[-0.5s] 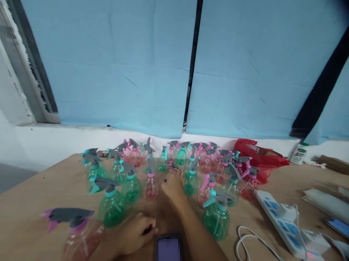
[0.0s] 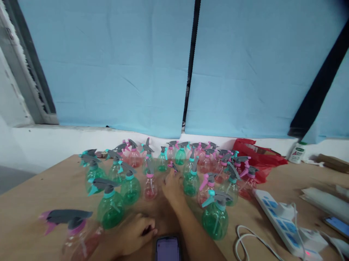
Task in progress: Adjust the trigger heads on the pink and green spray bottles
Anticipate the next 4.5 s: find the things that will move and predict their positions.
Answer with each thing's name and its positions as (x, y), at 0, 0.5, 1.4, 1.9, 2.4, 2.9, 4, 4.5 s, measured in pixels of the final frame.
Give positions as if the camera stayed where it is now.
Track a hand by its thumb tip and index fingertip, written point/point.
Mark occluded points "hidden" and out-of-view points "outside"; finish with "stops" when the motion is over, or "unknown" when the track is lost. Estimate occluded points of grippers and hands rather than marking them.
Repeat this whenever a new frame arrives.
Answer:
small pink spray bottle: (172, 171) (171, 164) (166, 173) (162, 175) stops
pink spray bottle: (206, 192) (206, 192) (206, 192) (206, 192) (204, 191) (171, 192) (165, 203) (166, 203)
right hand: (166, 179)/(171, 169) (168, 166)/(180, 160) (161, 185)/(176, 164) (205, 164)/(198, 155) (206, 175)/(202, 174) (172, 173)/(166, 170) (157, 190)/(152, 185) (163, 191)/(156, 189)

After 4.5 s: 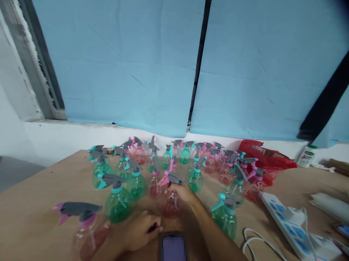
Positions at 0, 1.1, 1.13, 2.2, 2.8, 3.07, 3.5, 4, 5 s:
pink spray bottle: (172, 200) (173, 199) (174, 199) (177, 193) (189, 192) (195, 191) (197, 188) stops
green spray bottle: (225, 217) (225, 217) (225, 217) (225, 217) (225, 217) (225, 217) (225, 217) (220, 221) (165, 198)
right hand: (169, 188)/(163, 186) (170, 185)/(163, 180) (171, 185)/(163, 180) (177, 182)/(178, 172) (186, 192)/(190, 186) (190, 193)/(195, 184) (183, 214)/(189, 205) (217, 197)/(212, 194) (162, 182)/(159, 174)

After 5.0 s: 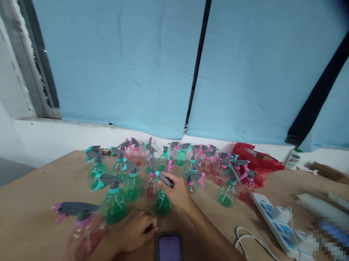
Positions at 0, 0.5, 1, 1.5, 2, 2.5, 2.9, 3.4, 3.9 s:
green spray bottle: (163, 197) (165, 201) (171, 200) stops
right hand: (160, 182)/(157, 175) (160, 187)/(157, 184) (167, 185)/(162, 178) (169, 189)/(162, 187) (170, 189)/(162, 187) (169, 189)/(163, 187) (169, 189)/(161, 184) (169, 189)/(162, 186) (170, 180)/(167, 178)

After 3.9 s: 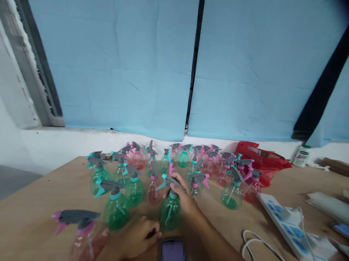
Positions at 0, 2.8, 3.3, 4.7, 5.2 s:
green spray bottle: (171, 208) (215, 218) stops
pink spray bottle: (88, 239) (167, 214) (169, 212) stops
right hand: (171, 184)/(168, 182) (167, 180)/(167, 182) (165, 196)/(162, 195) (167, 201)/(164, 200) (166, 202)/(163, 201)

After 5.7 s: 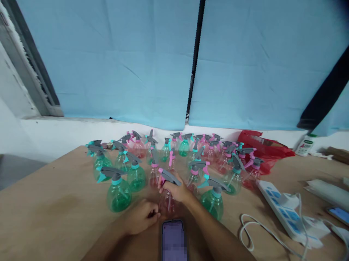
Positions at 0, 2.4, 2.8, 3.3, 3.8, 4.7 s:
pink spray bottle: (168, 199) (92, 221) stops
green spray bottle: (118, 192) (135, 174) (168, 185) (170, 191) (168, 194) (168, 195)
right hand: (164, 187)/(160, 186) (152, 149)/(153, 149) (162, 164)/(164, 168) (167, 176)/(159, 170) (163, 181)/(157, 180) (163, 181)/(156, 178)

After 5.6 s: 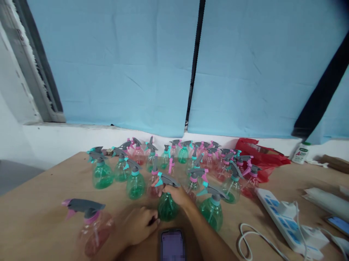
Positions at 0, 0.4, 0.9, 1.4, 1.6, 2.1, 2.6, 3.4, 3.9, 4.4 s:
green spray bottle: (167, 202) (167, 202) (171, 198) (116, 191) (110, 198) (108, 201) (111, 200) stops
green spray bottle: (135, 183) (135, 183) (135, 183) (135, 183) (135, 183) (135, 183) (135, 183) (141, 171) (165, 191) (166, 198)
right hand: (164, 190)/(157, 187) (162, 189)/(159, 188) (163, 172)/(164, 175) (114, 173)/(119, 177) (104, 187)/(110, 188) (105, 189)/(105, 181) (131, 161)/(132, 154) (156, 148)/(155, 150) (163, 172)/(163, 173) (161, 187)/(154, 181)

